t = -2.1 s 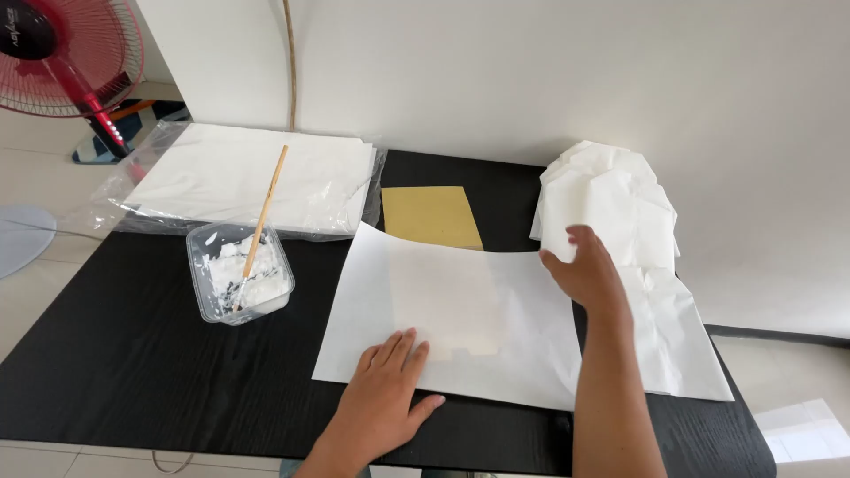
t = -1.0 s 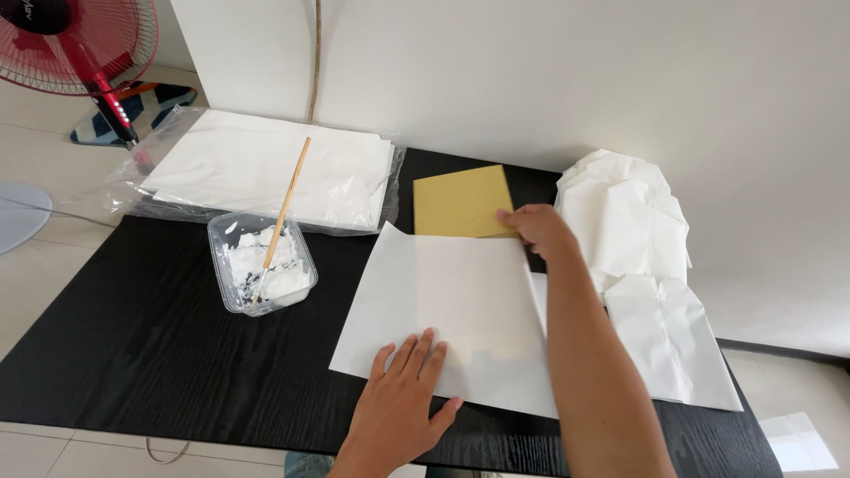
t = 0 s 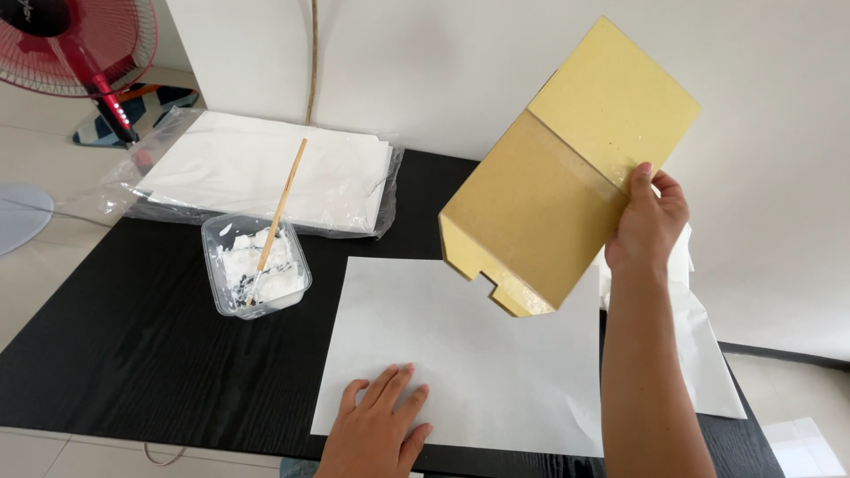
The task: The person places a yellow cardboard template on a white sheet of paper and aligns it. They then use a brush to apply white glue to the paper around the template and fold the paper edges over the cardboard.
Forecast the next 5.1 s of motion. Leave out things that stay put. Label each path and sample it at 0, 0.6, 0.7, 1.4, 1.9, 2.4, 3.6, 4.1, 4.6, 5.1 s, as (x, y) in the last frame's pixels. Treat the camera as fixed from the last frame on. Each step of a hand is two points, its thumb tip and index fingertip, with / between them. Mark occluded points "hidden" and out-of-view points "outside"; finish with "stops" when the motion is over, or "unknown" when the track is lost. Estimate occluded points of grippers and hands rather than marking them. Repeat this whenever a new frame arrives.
yellow cardboard template: (560, 179) (461, 296) (461, 293) (455, 304) (457, 294) stops
white paper sheet: (461, 351) (453, 405) stops
left hand: (428, 424)/(425, 391) (421, 435)/(388, 366) (423, 438)/(381, 368) (422, 384)/(392, 344) (428, 323)/(403, 264) (429, 333)/(418, 271) (431, 350)/(396, 273) (431, 345)/(402, 273) (435, 343)/(400, 271) (435, 340)/(404, 271)
right hand: (648, 163)/(642, 173) (508, 252)/(504, 258) (507, 261)/(502, 272) (506, 328)/(518, 284) (501, 298)/(520, 288) (545, 331)/(561, 289) (495, 311)/(507, 275) (524, 304)/(538, 267) (506, 320)/(521, 283) (506, 321)/(515, 279)

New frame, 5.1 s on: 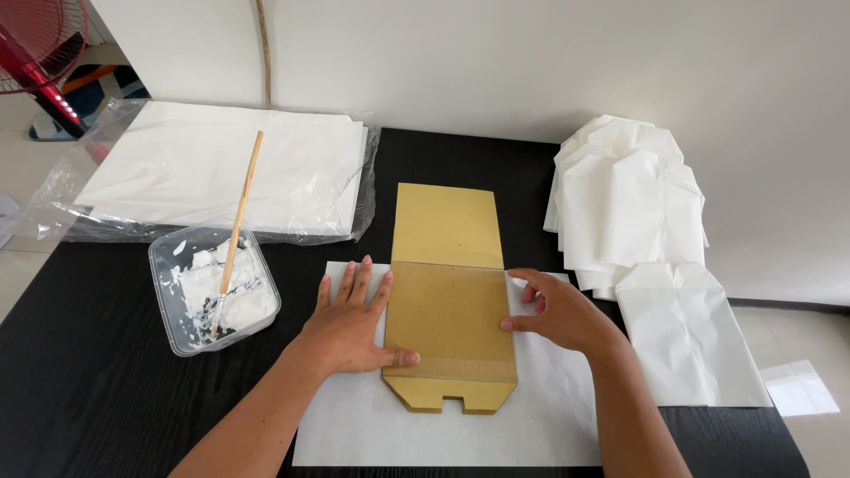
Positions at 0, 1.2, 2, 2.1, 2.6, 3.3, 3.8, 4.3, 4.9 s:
white paper sheet: (452, 421) (452, 421) (452, 421) (452, 421) (453, 420) (452, 419) (451, 420) (418, 368) (437, 370)
left hand: (426, 362)/(388, 279) (376, 301)/(351, 259) (378, 298)/(349, 271) (377, 297)/(351, 272) (380, 299)/(360, 271) (360, 282)/(319, 256) (357, 287)/(334, 245) (393, 296)/(394, 246) (432, 316)/(399, 274)
right hand: (505, 328)/(513, 276) (527, 295)/(536, 267) (481, 334)/(497, 277) stops

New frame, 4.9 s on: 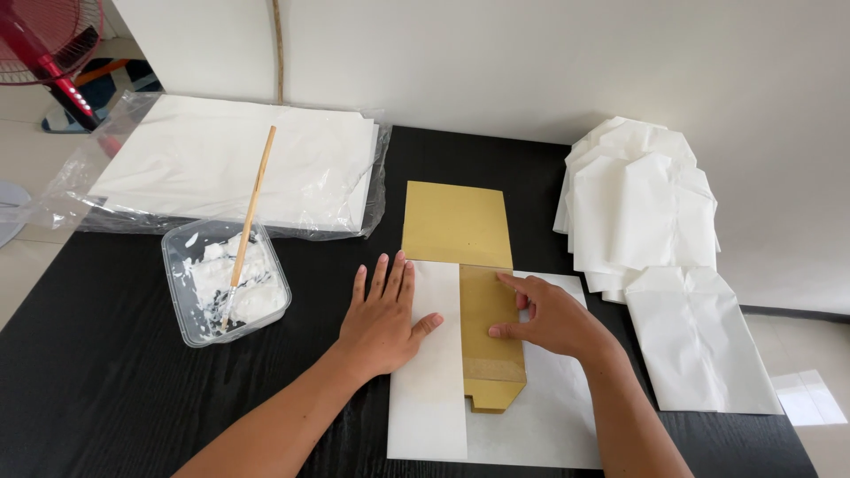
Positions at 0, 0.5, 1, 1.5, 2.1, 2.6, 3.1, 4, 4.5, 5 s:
yellow cardboard template: (474, 292) (476, 294) (475, 294) (477, 294) (478, 296) (477, 298) (481, 301) (457, 237) stops
white paper sheet: (445, 368) (447, 367) (446, 386) (451, 390) (451, 378) (453, 387) (452, 388) (550, 366) (548, 366) (543, 357)
left hand: (442, 313)/(409, 271) (450, 314)/(431, 281) (471, 363)/(449, 293) (474, 365)/(453, 306) (471, 402)/(446, 321) (470, 451)/(449, 343) (452, 370)/(456, 322) (488, 373)/(474, 299) (484, 357)/(475, 297) (473, 340)/(452, 275)
right hand: (493, 334)/(505, 277) (488, 333)/(501, 279) (486, 332)/(500, 279) (487, 334)/(501, 280) (487, 332)/(500, 277) (487, 333)/(501, 279) (489, 337)/(502, 283) (525, 312)/(550, 262) (558, 306)/(577, 302) (545, 318)/(550, 339)

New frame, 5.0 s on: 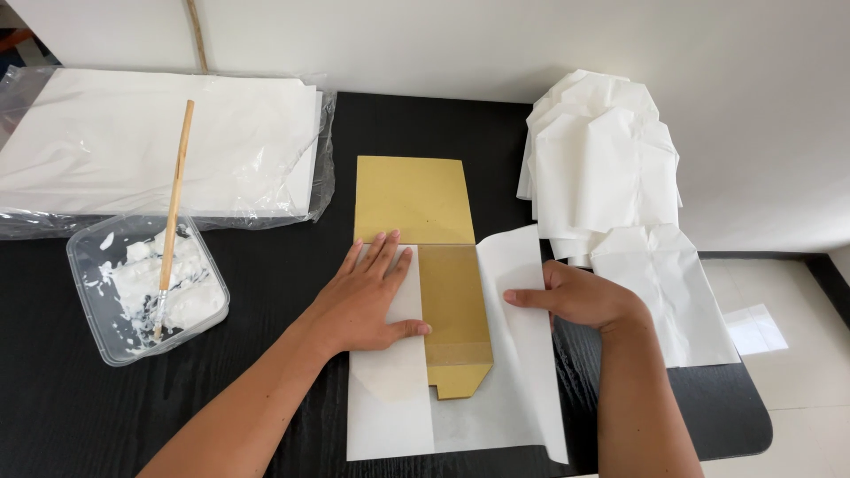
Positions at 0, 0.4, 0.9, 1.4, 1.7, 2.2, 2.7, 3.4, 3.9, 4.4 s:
white paper sheet: (509, 339) (486, 339) (421, 347) (422, 348) (424, 346) (420, 347) (421, 349) (400, 375) (396, 379) (494, 366)
left hand: (435, 327)/(410, 257) (436, 329)/(413, 256) (442, 313)/(408, 245) (430, 313)/(420, 258) (426, 304)/(422, 257) (426, 300)/(422, 249) (423, 304)/(421, 252) (403, 332)/(399, 270) (401, 325)/(388, 263) (424, 331)/(420, 298)
right hand: (510, 297)/(515, 318) (466, 289)/(453, 306) (453, 303)/(451, 309) (449, 316)/(444, 315) (440, 318)/(454, 286) (421, 441)/(458, 355) outside/(464, 434) outside (508, 455)/(508, 454) (595, 451)/(609, 429)

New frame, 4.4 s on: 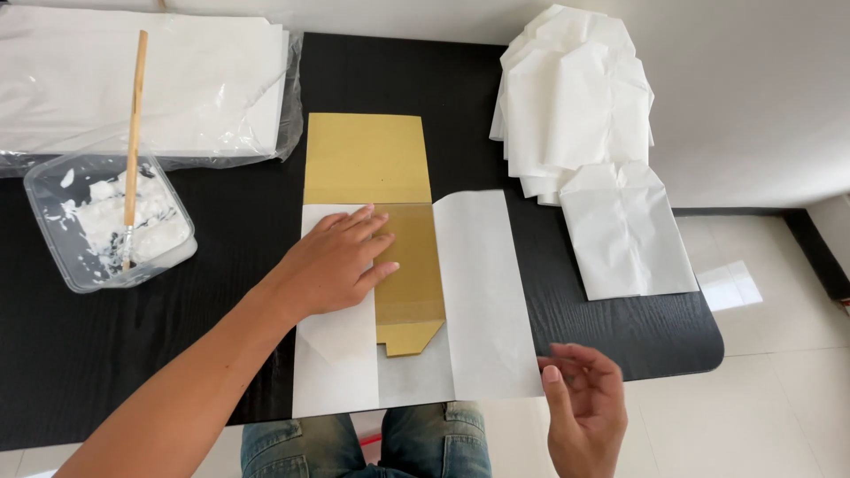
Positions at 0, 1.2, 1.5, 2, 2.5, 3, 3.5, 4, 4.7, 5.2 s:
white paper sheet: (462, 303) (423, 244) (423, 244) (423, 244) (423, 244) (423, 244) (423, 244) (423, 244) (423, 244) (478, 305)
wooden glue brush: (134, 149) (137, 160) (91, 100) (31, 92) (41, 105) (29, 135) (59, 99) (562, 148) (639, 216) (650, 215)
left hand: (391, 267)/(390, 239) (425, 222)/(420, 229) (423, 222)/(419, 227) (413, 216)/(413, 220) (422, 222)/(422, 224) (422, 226)/(421, 226) (429, 231)/(422, 234) (415, 226)/(398, 237) (493, 241)/(472, 207) (478, 219)/(475, 211)
right hand: (551, 371)/(566, 352) (106, 106)/(156, 79) (70, 29)/(69, 35) (18, 79)/(25, 66) (34, 98)/(31, 82) (9, 142)/(12, 128) (48, 78)/(57, 65) (618, 129)/(633, 107) (716, 202)/(714, 185) (707, 209)/(712, 187)

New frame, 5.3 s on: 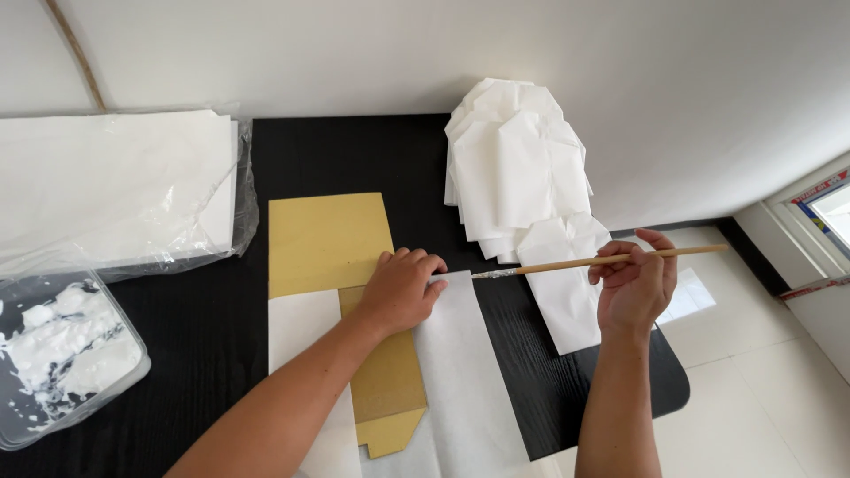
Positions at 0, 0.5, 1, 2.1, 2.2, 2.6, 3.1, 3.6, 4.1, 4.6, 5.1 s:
right hand: (640, 252)/(644, 232) (627, 247)/(635, 236) (619, 245)/(624, 236) (616, 247)/(624, 234) (622, 250)/(628, 236) (617, 249)/(624, 236) (622, 247)/(629, 237) (619, 245)/(627, 235) (612, 246)/(620, 236) (620, 248)/(626, 238) (621, 247)/(629, 238)

